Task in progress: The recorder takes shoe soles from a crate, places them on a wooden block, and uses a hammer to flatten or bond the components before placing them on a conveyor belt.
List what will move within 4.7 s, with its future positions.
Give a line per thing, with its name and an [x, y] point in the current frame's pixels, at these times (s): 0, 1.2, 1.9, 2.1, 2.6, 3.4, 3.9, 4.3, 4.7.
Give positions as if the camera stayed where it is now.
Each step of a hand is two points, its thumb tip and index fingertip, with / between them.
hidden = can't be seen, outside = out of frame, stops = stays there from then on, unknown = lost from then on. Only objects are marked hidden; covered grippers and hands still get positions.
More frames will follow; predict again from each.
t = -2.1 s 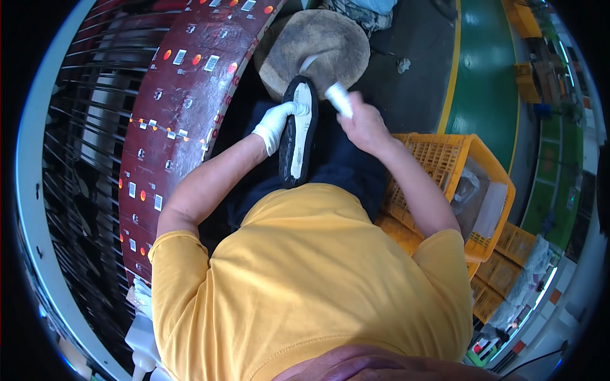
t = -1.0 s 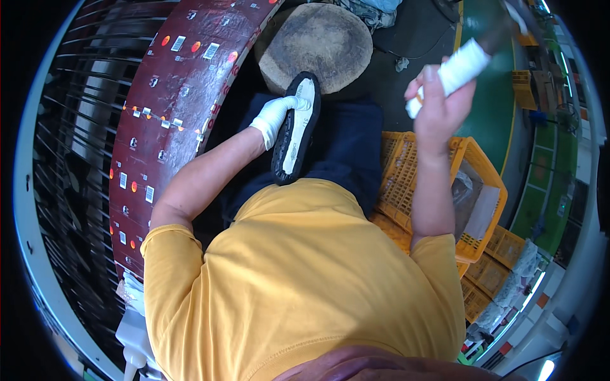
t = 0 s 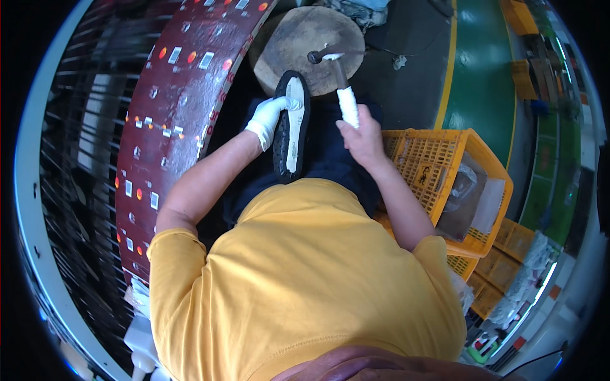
hammer with white-taped handle: [344, 90] [340, 73] [369, 45] [378, 42] [350, 61] [354, 61] [353, 66] [372, 59] [340, 82]
black shoe with white insole: [292, 126] [283, 62] [300, 77] [299, 76] [298, 74] [295, 70] [297, 69] [296, 65] [294, 64]
left hand: [296, 105]/[297, 108] [260, 73]/[272, 69] [295, 110]/[293, 106] [295, 109]/[292, 104] [296, 106]/[296, 100] [295, 96]/[293, 94] [296, 95]/[293, 93] [295, 90]/[294, 88] [293, 88]/[292, 87]
right hand: [338, 125]/[348, 119] [343, 104]/[354, 95] [355, 72]/[369, 68] [360, 73]/[373, 72] [346, 88]/[359, 84] [343, 92]/[354, 87] [348, 93]/[361, 88] [350, 87]/[359, 85] [339, 106]/[349, 101]

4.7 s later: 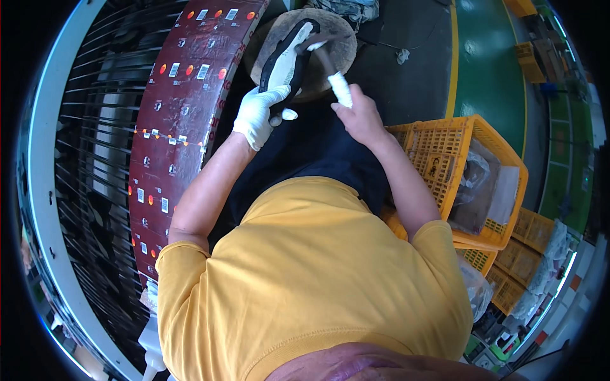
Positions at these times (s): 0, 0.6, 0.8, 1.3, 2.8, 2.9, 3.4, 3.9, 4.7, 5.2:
hammer with white-taped handle: [335, 76] [340, 80] [340, 72] [321, 45] [317, 48] [319, 48] [315, 50] [306, 48] [329, 80] [331, 83]
black shoe with white insole: [287, 63] [282, 60] [273, 60] [134, 103] [95, 172] stops
black shoe with white insole: hidden hidden hidden hidden [124, 46] [124, 46] [125, 51] [142, 56] [257, 53] [280, 33]
left hand: [287, 87]/[288, 85] [281, 82]/[285, 80] [275, 77]/[285, 76] [135, 123]/[148, 107] [128, 51]/[137, 54] [130, 45]/[136, 48] [131, 47]/[130, 45] [141, 75]/[154, 67] [226, 56]/[225, 43] [282, 11]/outside
right hand: [336, 100]/[346, 94] [337, 108]/[347, 103] [339, 97]/[345, 93] [317, 62]/[323, 58] [312, 67]/[318, 62] [313, 67]/[320, 62] [307, 70]/[314, 63] [301, 66]/[309, 63] [322, 103]/[326, 95] [333, 107]/[343, 94]

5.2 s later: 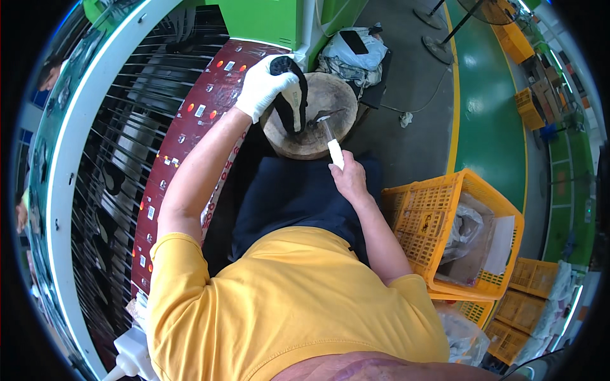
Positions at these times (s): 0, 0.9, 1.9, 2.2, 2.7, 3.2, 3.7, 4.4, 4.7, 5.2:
hammer with white-taped handle: [333, 143] [362, 66] [347, 68] [360, 60] [345, 65] [350, 61] [345, 64] [350, 146] [349, 155] [338, 146]
black shoe with white insole: [290, 95] [292, 94] [299, 94] [301, 92] [301, 89] [302, 87] [300, 84] [292, 86] [287, 157] [295, 176]
left hand: [293, 76]/[293, 62] [303, 76]/[303, 62] [317, 74]/[313, 64] [320, 72]/[316, 62] [319, 70]/[316, 60] [318, 78]/[311, 59] [312, 78]/[308, 59] [300, 83]/[295, 70] [291, 136]/[298, 138] [299, 159]/[302, 160]
right hand: [333, 166]/[342, 154] [342, 106]/[353, 88] [343, 106]/[350, 74] [348, 100]/[358, 68] [344, 100]/[352, 65] [350, 96]/[358, 65] [343, 97]/[354, 74] [337, 166]/[345, 163] [338, 176]/[345, 172] [333, 169]/[339, 158]

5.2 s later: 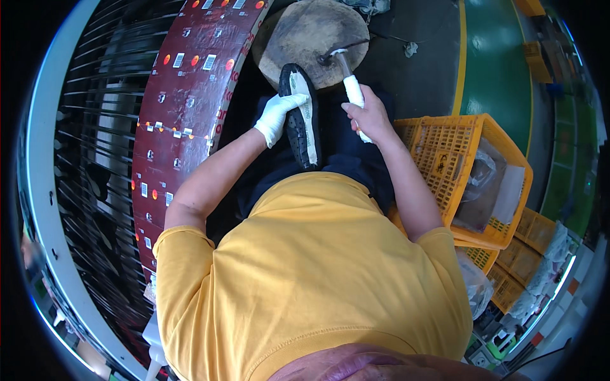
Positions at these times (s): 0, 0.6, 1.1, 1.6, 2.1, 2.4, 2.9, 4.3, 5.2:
hammer with white-taped handle: [349, 79] [339, 76] [373, 33] [347, 71] [403, 23] [386, 29] [339, 67] [354, 77] [357, 81]
black shoe with white insole: [301, 116] [307, 126] stops
left hand: [304, 97]/[307, 96] [311, 97]/[318, 108] [311, 96]/[320, 109] [312, 97]/[319, 108] [313, 98]/[319, 109] [314, 100]/[319, 110] [312, 101]/[316, 109] stops
right hand: [345, 105]/[350, 92] [347, 92]/[354, 76] [360, 73]/[367, 58] [351, 102]/[355, 87] [361, 60]/[371, 50] [358, 69]/[368, 60] [349, 95]/[356, 76] [352, 110]/[359, 92] [354, 109]/[363, 94]

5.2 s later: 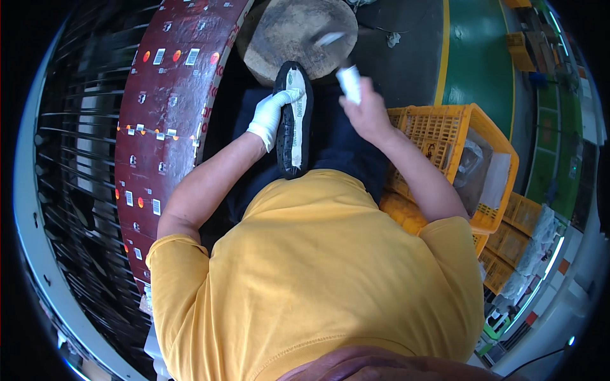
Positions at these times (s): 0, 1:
black shoe with white insole: [294, 119] [281, 108]
left hand: [299, 94]/[301, 98] [285, 79]/[290, 85]

